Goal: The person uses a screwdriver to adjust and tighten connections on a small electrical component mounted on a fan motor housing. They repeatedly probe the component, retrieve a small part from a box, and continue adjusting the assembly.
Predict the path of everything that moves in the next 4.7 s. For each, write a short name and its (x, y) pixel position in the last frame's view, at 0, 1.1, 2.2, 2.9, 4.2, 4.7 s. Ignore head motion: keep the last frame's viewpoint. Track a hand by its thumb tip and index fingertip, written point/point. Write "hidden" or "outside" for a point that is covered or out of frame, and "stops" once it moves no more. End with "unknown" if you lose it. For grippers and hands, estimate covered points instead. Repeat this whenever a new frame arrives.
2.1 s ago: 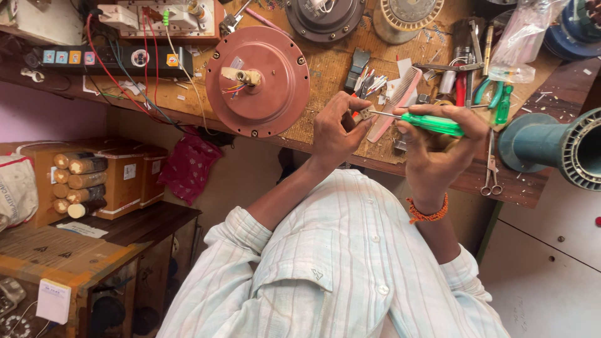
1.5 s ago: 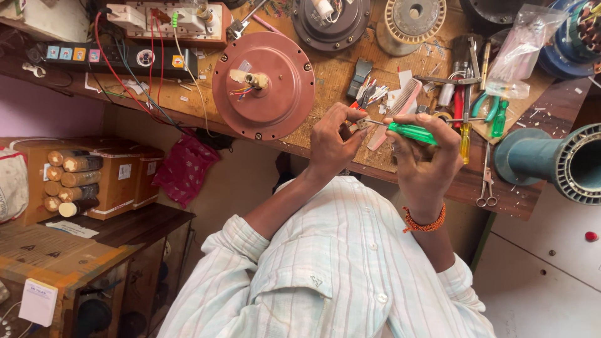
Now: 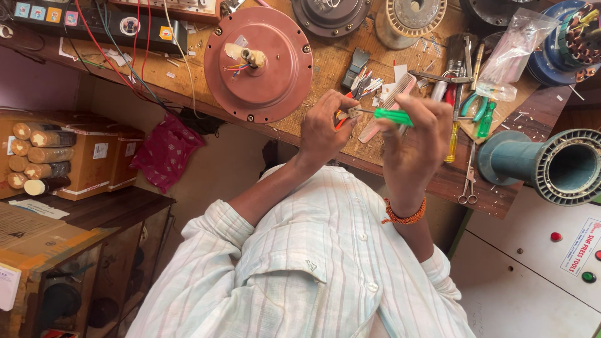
green-handled screwdriver: (389, 115) (413, 126) (387, 123) (371, 119) (440, 202) (433, 193)
small white terminal connector: (349, 111) (356, 102) (347, 106) (343, 108) (361, 99) (350, 136)
left hand: (358, 116)/(353, 104) (360, 109)/(355, 97) (353, 110)/(347, 99) (351, 112)/(345, 100) (361, 103)/(367, 92) (352, 102)/(365, 78)
right hand: (375, 118)/(403, 97) (405, 125)/(440, 116) (372, 120)/(400, 111) (369, 132)/(388, 112) (445, 199)/(465, 188) (433, 192)/(451, 178)

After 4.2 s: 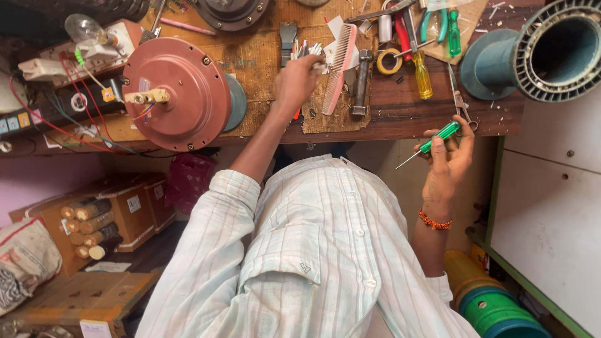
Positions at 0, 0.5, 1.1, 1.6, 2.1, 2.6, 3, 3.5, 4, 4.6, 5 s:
green-handled screwdriver: (434, 142) (425, 134) (433, 202) (380, 271) (338, 216) (324, 201) (322, 199) (319, 195) (325, 194) (330, 188) (325, 186)
small white terminal connector: (319, 66) (322, 108) (324, 158) (302, 174) hidden hidden hidden hidden hidden hidden hidden
cardboard box of scrap wires: hidden hidden hidden hidden (341, 126) (329, 123) (323, 136) (331, 143) stops
left hand: (320, 70)/(322, 55) (311, 73)/(310, 43) (319, 156)/(330, 143) (308, 173)/(310, 166) (321, 131)/(319, 127) (312, 138)/(307, 139) (309, 163)/(308, 164) (322, 176)/(316, 174) (329, 153)/(331, 150) (338, 159)/(338, 159) (330, 121)/(321, 109)
right hand: (436, 137)/(457, 116) (424, 133)/(440, 110) (430, 201)/(456, 190) (382, 269)/(398, 263) (343, 208)/(349, 205) (328, 192)/(335, 187) (325, 193)/(330, 186) (322, 191)/(326, 184) (329, 190)/(332, 184) (335, 182)/(338, 176) (331, 180)/(333, 173)

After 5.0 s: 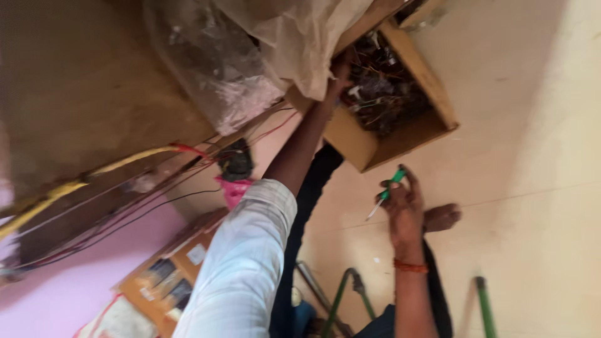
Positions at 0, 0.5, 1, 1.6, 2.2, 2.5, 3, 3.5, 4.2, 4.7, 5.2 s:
green-handled screwdriver: (388, 190) (394, 193) (407, 205) (405, 209) (395, 202) (390, 200) (390, 203) (407, 208) (404, 208) (449, 255) (443, 252)
left hand: (359, 50)/(337, 36) (372, 48)/(345, 22) (360, 107)/(363, 87) (335, 96)/(334, 85) (340, 68)/(339, 59) (343, 93)/(348, 73) (390, 117)/(401, 105) (378, 104)/(402, 78) (382, 139)/(393, 121) (356, 151)/(357, 147) (386, 125)/(413, 105)
right hand: (394, 174)/(400, 155) (397, 177)/(404, 158) (415, 195)/(423, 178) (416, 198)/(428, 179) (402, 188)/(412, 170) (397, 189)/(407, 171) (399, 192)/(409, 175) (415, 198)/(425, 181) (409, 191)/(423, 172) (452, 236)/(469, 220) (451, 233)/(460, 215)

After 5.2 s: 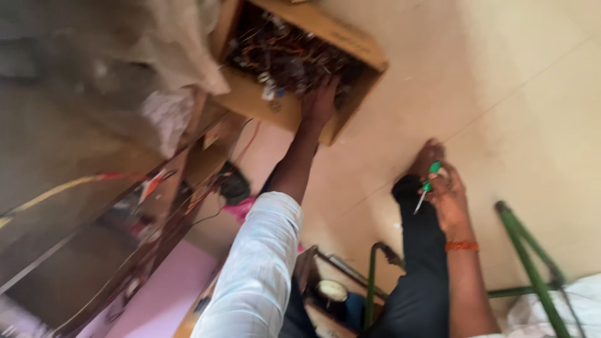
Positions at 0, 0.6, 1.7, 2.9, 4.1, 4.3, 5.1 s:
green-handled screwdriver: (428, 183) (424, 182) (402, 205) outside outside outside hidden
small white terminal connector: hidden hidden (314, 117) hidden outside outside outside
left hand: (332, 90)/(346, 62) (341, 85)/(346, 67) (327, 121)/(335, 96) unknown
right hand: (425, 161)/(432, 142) (420, 164)/(425, 148) (391, 187)/(403, 168) outside outside/(335, 266) unknown

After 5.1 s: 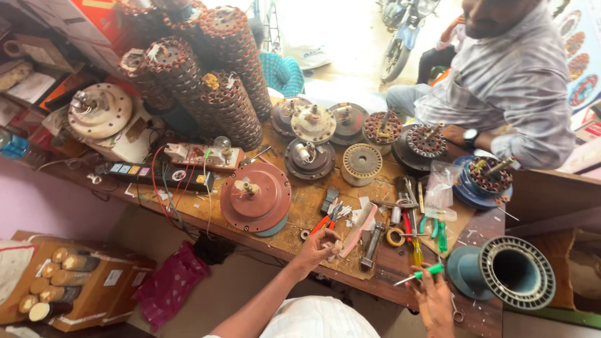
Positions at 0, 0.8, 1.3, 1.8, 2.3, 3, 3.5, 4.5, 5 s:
green-handled screwdriver: (424, 273) (369, 235) (359, 237) (350, 238) (329, 231) (350, 236) (412, 315) (380, 268) (355, 251)
small white terminal connector: (337, 247) (323, 238) (326, 239) (330, 239) (328, 237) (326, 233) (332, 237) (341, 244) (336, 243)
left hand: (337, 249)/(337, 239) (320, 245)/(331, 235) (322, 244)/(333, 234) (324, 244)/(336, 235) (322, 242)/(334, 232) (325, 240)/(333, 229) (335, 240)/(343, 233) (342, 249)/(345, 239) (336, 248)/(338, 236)
right hand: (427, 268)/(424, 260) (359, 232)/(386, 225) (346, 236)/(374, 229) (338, 238)/(360, 227) (327, 235)/(336, 222) (354, 237)/(361, 226) (417, 320)/(432, 316) (372, 260)/(368, 260) (343, 242)/(347, 243)

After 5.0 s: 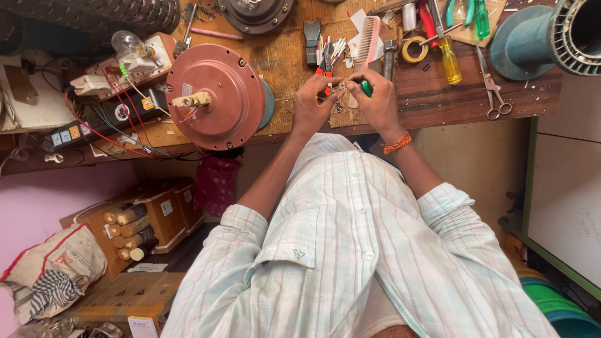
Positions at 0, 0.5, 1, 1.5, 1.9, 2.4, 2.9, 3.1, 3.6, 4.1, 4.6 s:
green-handled screwdriver: (365, 87) (365, 90) (349, 102) (369, 89) (361, 97) (356, 96) (359, 90) (358, 90) (359, 92) (390, 71) (409, 71)
left hand: (341, 94)/(338, 78) (339, 99)/(339, 83) (329, 99)/(335, 92) (334, 96)/(336, 79) (333, 97)/(334, 80) (327, 101)/(329, 85) (327, 99)/(333, 84) (328, 101)/(334, 85) (333, 97)/(335, 83) (329, 104)/(337, 87) (332, 97)/(332, 81)
right hand: (347, 84)/(352, 82) (347, 89)/(351, 86) (340, 97)/(341, 90) (352, 85)/(346, 84) (341, 93)/(342, 84) (336, 97)/(336, 93) (338, 93)/(338, 90) (340, 93)/(340, 91) (338, 88)/(345, 86) (373, 76)/(374, 65) (406, 72)/(435, 41)

